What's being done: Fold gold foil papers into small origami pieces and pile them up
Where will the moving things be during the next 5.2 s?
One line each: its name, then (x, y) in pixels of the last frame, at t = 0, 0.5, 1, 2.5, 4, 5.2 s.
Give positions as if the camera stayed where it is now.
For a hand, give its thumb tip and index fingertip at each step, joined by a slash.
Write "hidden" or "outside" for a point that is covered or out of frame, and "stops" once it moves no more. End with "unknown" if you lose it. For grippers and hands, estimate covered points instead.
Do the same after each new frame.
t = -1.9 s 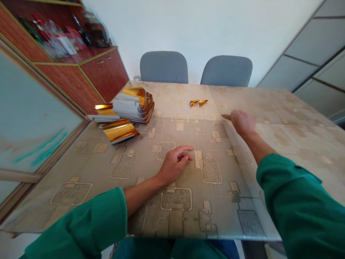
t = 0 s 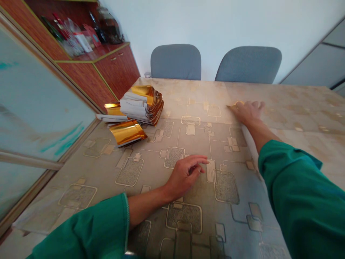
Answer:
gold foil sheet with white back: hidden hidden hidden (184, 150) (208, 172) (205, 167)
left hand: (200, 168)/(210, 165) (133, 106)/(136, 97) unknown
right hand: (231, 106)/(236, 107) (242, 118)/(239, 113) (226, 141)/(220, 137) (207, 157)/(203, 140) (208, 166)/(209, 168) (205, 158)/(211, 161)

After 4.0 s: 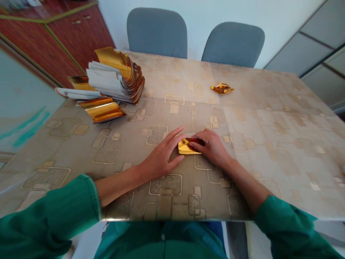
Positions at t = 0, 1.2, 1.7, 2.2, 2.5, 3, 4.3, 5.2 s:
left hand: (183, 155)/(188, 137) (188, 173)/(191, 150) (188, 172)/(193, 154) (186, 170)/(194, 153) (187, 171)/(193, 153) (181, 175)/(185, 155) (181, 158)/(181, 154) (181, 142)/(180, 140)
right hand: (190, 142)/(191, 144) (187, 136)/(193, 138) (187, 134)/(195, 135) (190, 146)/(187, 142) (192, 146)/(189, 136) (193, 147)/(189, 135) (189, 160)/(191, 153) (195, 141)/(195, 145)

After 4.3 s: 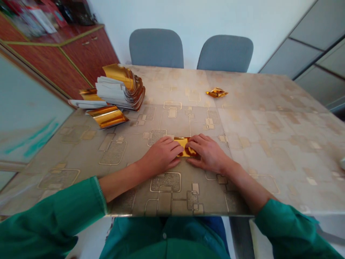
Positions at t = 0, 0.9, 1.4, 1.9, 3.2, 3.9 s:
left hand: (180, 158)/(180, 154) (180, 143)/(178, 142) (180, 142)/(178, 136) (181, 143)/(177, 137) (184, 155)/(190, 147) (178, 158)/(184, 147)
right hand: (188, 159)/(190, 153) (192, 141)/(193, 145) (191, 141)/(194, 143) (192, 138)/(195, 142) (192, 137)/(195, 138) (194, 153)/(190, 147)

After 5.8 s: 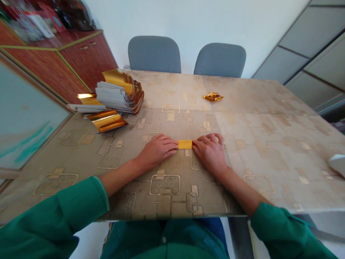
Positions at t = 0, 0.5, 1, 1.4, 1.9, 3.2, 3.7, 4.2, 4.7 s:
left hand: (176, 151)/(179, 150) (179, 150)/(182, 140) (178, 149)/(182, 138) (180, 153)/(181, 151) (182, 157)/(181, 153) (177, 153)/(172, 152) (178, 151)/(172, 152) (178, 151)/(174, 150) (186, 168)/(187, 156)
right hand: (195, 144)/(194, 145) (194, 141)/(191, 139) (192, 143)/(190, 141) (191, 145)/(189, 143) (187, 159)/(187, 155) (189, 151)/(190, 154) (188, 149)/(192, 153) stops

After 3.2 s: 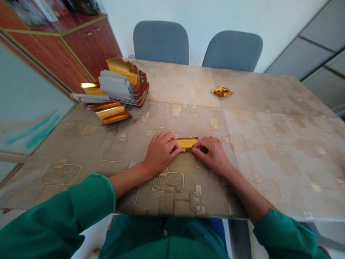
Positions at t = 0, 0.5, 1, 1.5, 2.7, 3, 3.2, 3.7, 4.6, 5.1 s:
gold foil sheet with white back: (187, 144) (187, 144) (187, 145) (186, 144) (186, 145) (186, 145) (186, 146) (183, 145) (189, 155) (188, 154)
left hand: (181, 149)/(176, 149) (182, 148)/(175, 148) (183, 147)/(177, 146) (190, 165)/(191, 153) (181, 168)/(182, 154) (179, 167)/(182, 154) (180, 168)/(182, 155) (180, 168)/(181, 155) (173, 161)/(182, 154) (174, 161)/(182, 154)
right hand: (193, 148)/(195, 152) (193, 147)/(196, 150) (192, 147)/(197, 150) (193, 145)/(197, 149) (197, 161)/(192, 151) (198, 158)/(195, 150) (199, 147)/(197, 145) (191, 140)/(192, 144) (197, 164)/(191, 164) (199, 158)/(189, 154)

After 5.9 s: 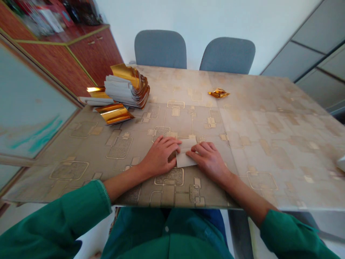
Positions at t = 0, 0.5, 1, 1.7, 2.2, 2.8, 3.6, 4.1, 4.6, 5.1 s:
gold foil sheet with white back: (187, 153) (187, 150) (188, 153) (189, 154) (189, 157) (186, 156) (189, 155) (189, 143) (190, 145) (192, 142)
left hand: (174, 158)/(179, 155) (181, 164)/(188, 157) (181, 168)/(185, 159) (182, 164)/(185, 159) (182, 165)/(184, 161) (181, 163)/(185, 158) (179, 166)/(186, 157) (190, 166)/(190, 155) (185, 154)/(187, 156) (192, 153)/(188, 154)
right hand: (192, 157)/(188, 156) (190, 168)/(187, 157) (197, 158)/(193, 155) (187, 146)/(185, 137) (187, 146)/(189, 148) (186, 157)/(187, 156) (196, 154)/(192, 151) (191, 148)/(185, 150) (193, 149)/(187, 151) (194, 160)/(191, 156)

